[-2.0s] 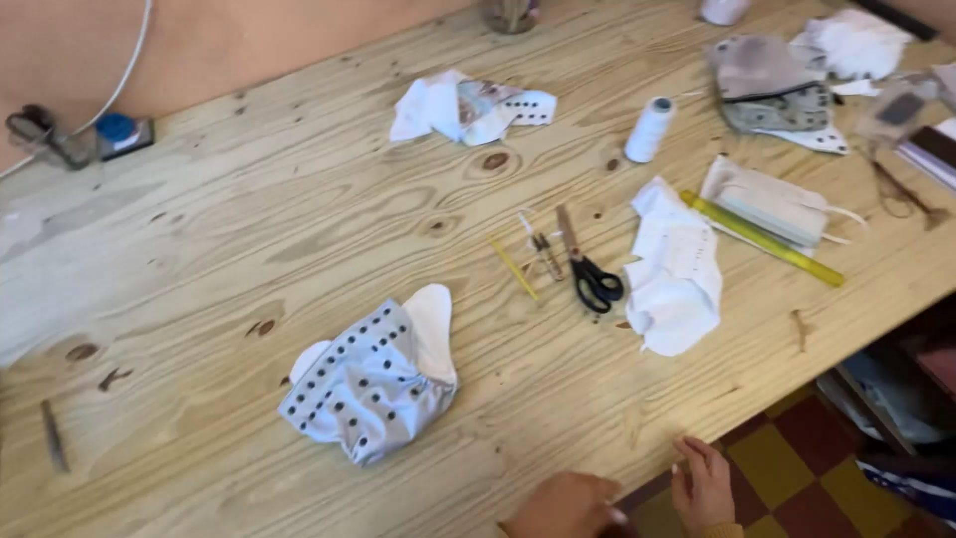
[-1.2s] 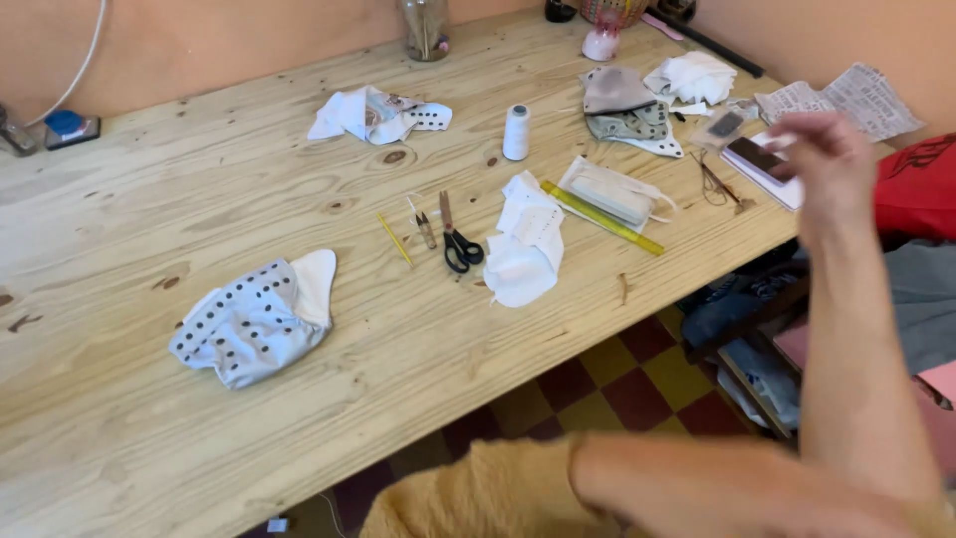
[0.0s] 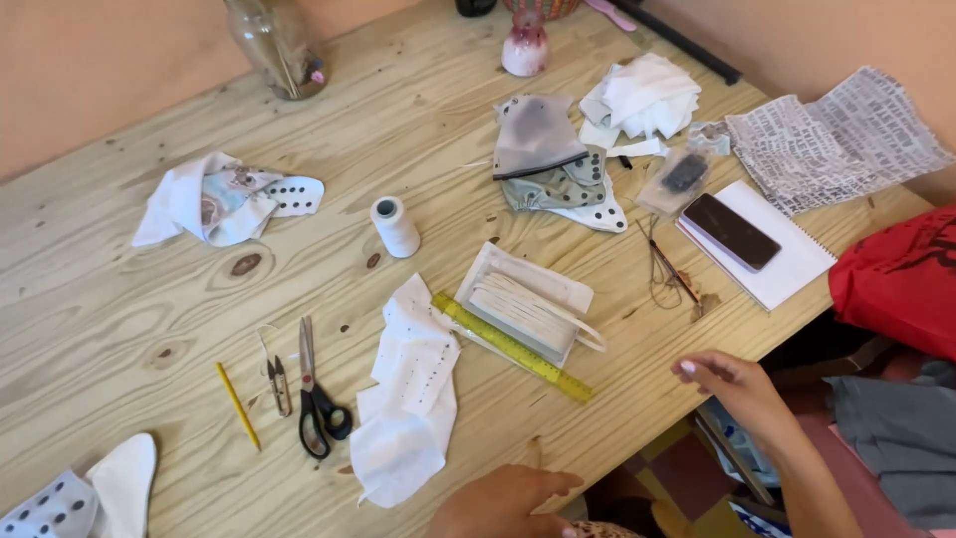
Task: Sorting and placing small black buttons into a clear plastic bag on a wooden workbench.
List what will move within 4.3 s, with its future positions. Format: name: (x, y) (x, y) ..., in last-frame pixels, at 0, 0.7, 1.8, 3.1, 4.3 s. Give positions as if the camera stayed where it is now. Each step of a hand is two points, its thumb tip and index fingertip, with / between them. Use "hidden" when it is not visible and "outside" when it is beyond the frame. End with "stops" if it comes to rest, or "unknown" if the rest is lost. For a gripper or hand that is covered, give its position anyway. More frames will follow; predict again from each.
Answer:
clear plastic bag of black buttons: (678, 179) (665, 197) (532, 309) outside outside
left hand: (574, 529)/(579, 477) (637, 366)/(612, 336) (533, 331)/(517, 323) outside outside
right hand: (685, 364)/(671, 364) (666, 184)/(706, 168) (537, 292)/(483, 271) outside (215, 505)/(220, 468)

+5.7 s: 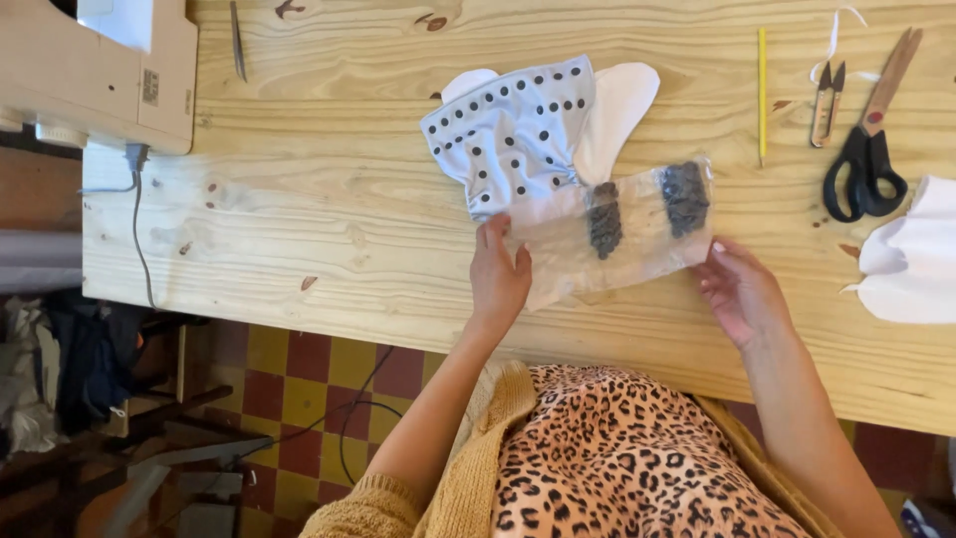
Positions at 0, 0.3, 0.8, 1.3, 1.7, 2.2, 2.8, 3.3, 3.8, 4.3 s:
clear plastic bag of black buttons: (615, 232) (619, 223) (640, 230) (645, 234) (641, 231) (640, 238) (648, 253) (646, 260) stops
left hand: (522, 244)/(511, 219) (594, 297)/(603, 283) (608, 270)/(606, 273) (691, 300)/(679, 278) (708, 271)/(696, 273) (705, 261)/(703, 267) (745, 293)/(734, 290) (712, 237)/(739, 216) (709, 244)/(734, 216) (711, 246)/(735, 215)
right hand: (713, 247)/(708, 238) (704, 223)/(702, 241) (728, 254)/(751, 258) (744, 271)/(754, 266) (732, 287)/(761, 246) (731, 288)/(755, 288) (725, 298)/(743, 259) (754, 293)/(733, 275) (748, 278)/(745, 257) (738, 270)/(738, 249)

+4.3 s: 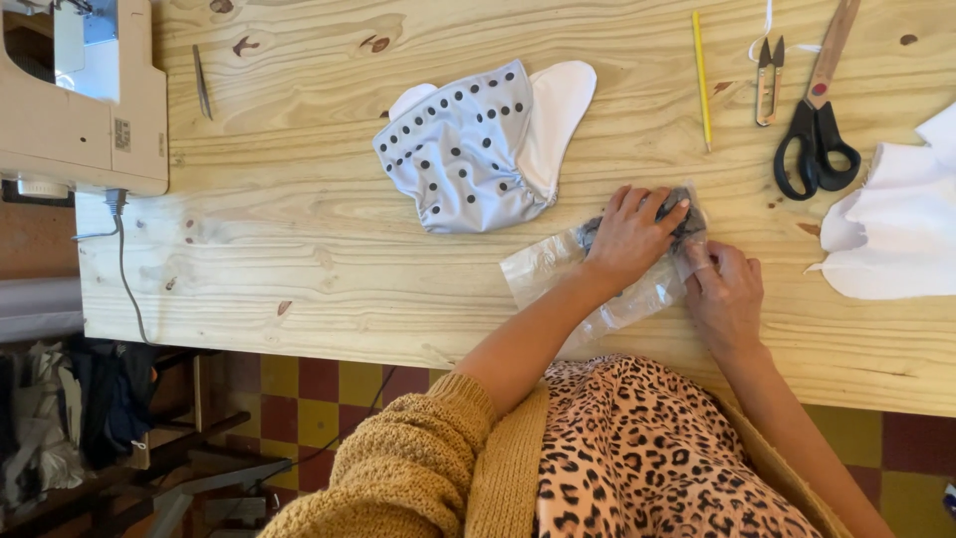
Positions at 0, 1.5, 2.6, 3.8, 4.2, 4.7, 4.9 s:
three small black buttons: hidden hidden hidden (732, 311) (713, 255) (676, 265) (657, 256)
left hand: (669, 238)/(685, 205) (663, 236)/(679, 201) (663, 233)/(679, 200) (660, 233)/(672, 201) (681, 207)/(735, 223) (677, 207)/(728, 229) (679, 206)/(693, 236)
right hand: (694, 260)/(689, 239) (689, 289)/(693, 290) (679, 294)/(688, 291) (735, 317)/(733, 304) (728, 264)/(711, 235) (748, 275)/(727, 226) (801, 267)/(794, 231)

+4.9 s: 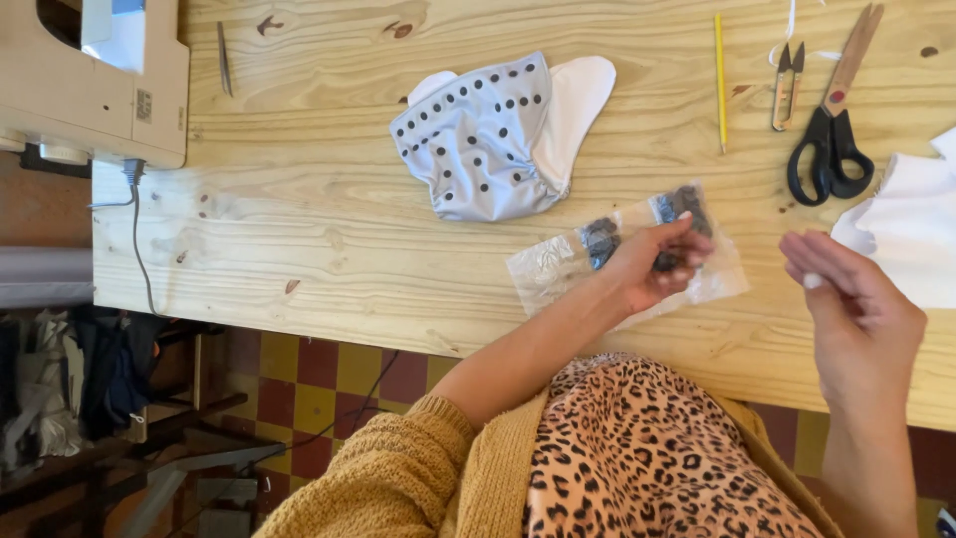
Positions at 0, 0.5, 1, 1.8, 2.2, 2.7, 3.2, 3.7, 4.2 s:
clear plastic bag of black buttons: (620, 257) (620, 257) (620, 257) (631, 268) (634, 273) (624, 274) (621, 275) (627, 273) (636, 263)
three small black buttons: (666, 260) hidden hidden (648, 10) stops
left hand: (690, 213)/(703, 242) (657, 36)/(669, 25) (657, 31)/(675, 15) (663, 251)/(689, 236) (666, 251)/(690, 237) (666, 251)/(689, 241) (664, 250)/(687, 241) (656, 254)/(686, 242) (712, 220)/(766, 247)
right hand: (809, 276)/(805, 240) (808, 319)/(798, 299) (767, 323)/(751, 306) (733, 325)/(722, 301) (718, 323)/(703, 289) (693, 302)/(690, 266) (704, 324)/(696, 307) (736, 314)/(742, 301) (743, 283)/(736, 245)

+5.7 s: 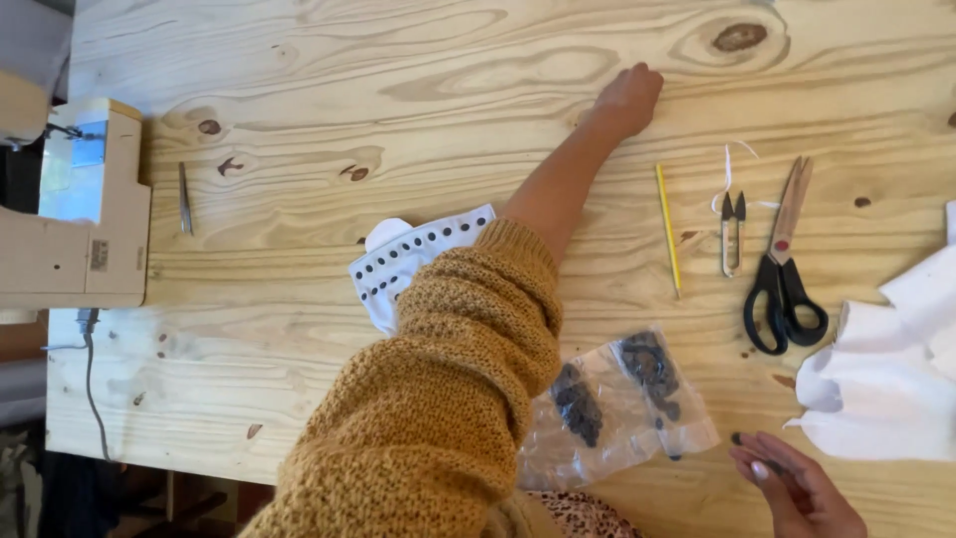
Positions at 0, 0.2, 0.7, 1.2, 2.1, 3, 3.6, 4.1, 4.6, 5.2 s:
clear plastic bag of black buttons: (609, 411) (609, 411) (584, 406) (586, 403) (582, 408) (579, 401) (583, 414) (580, 427) stops
small black button: (736, 438) (736, 438) (736, 438) (736, 438) (693, 435) (673, 424) (686, 418) (682, 423) (680, 410) (676, 423)
left hand: (639, 94)/(650, 95) (623, 116)/(640, 113) (660, 457)/(664, 433) (642, 443)/(639, 429) (677, 440)/(666, 412) (661, 408)/(667, 403) (666, 414)/(683, 411) (675, 411)/(684, 397) stops
right hand: (756, 461)/(756, 438) (774, 474)/(755, 449) (684, 462)/(688, 445) (682, 453)/(691, 419) (689, 445)/(699, 428) (664, 435)/(678, 422) (681, 429)/(694, 413) (680, 430)/(696, 413) (692, 424)/(690, 401) (680, 431)/(681, 414)

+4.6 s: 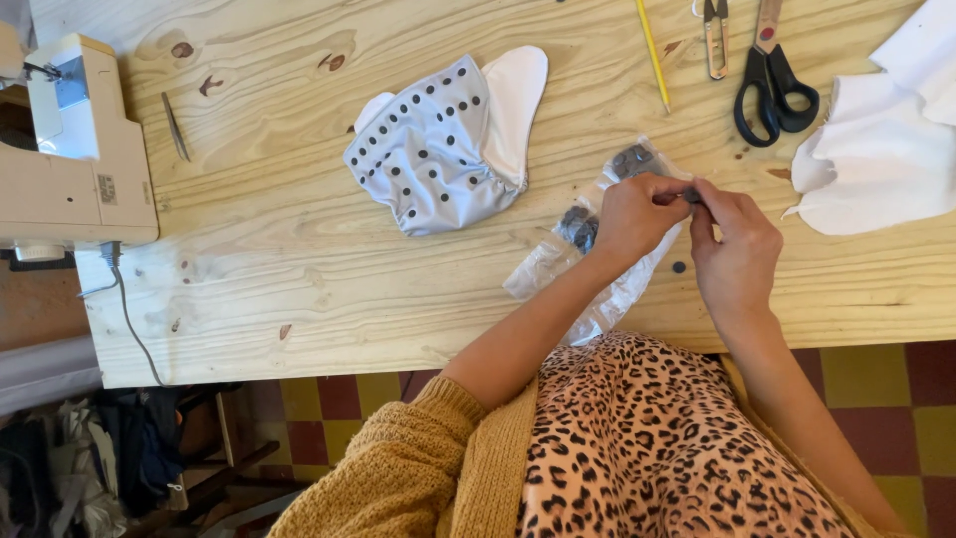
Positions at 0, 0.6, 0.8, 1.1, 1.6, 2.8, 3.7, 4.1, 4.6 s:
clear plastic bag of black buttons: (600, 239) (599, 241) (596, 241) (594, 241) (593, 241) (621, 246) (620, 240) stops
small black button: (692, 196) (688, 201) (689, 205) (686, 207) (685, 208) (674, 255) hidden hidden hidden
small black button: (678, 266) (678, 266) (678, 266) (678, 266) (678, 266) (678, 266) hidden hidden (726, 221)
left hand: (680, 202)/(696, 194) (681, 201)/(694, 195) (675, 205)/(695, 205) (674, 208)/(689, 199) (674, 214)/(688, 199) (653, 192)/(666, 172) (679, 204)/(689, 197) (687, 206)/(693, 204) (683, 205)/(695, 202)
right hand: (704, 206)/(700, 180) (692, 205)/(692, 190) (695, 206)/(694, 194) (693, 212)/(694, 198) (692, 223)/(690, 206) (718, 243)/(721, 223) (715, 241)/(723, 228) (693, 206)/(710, 199) (732, 195)/(730, 193)

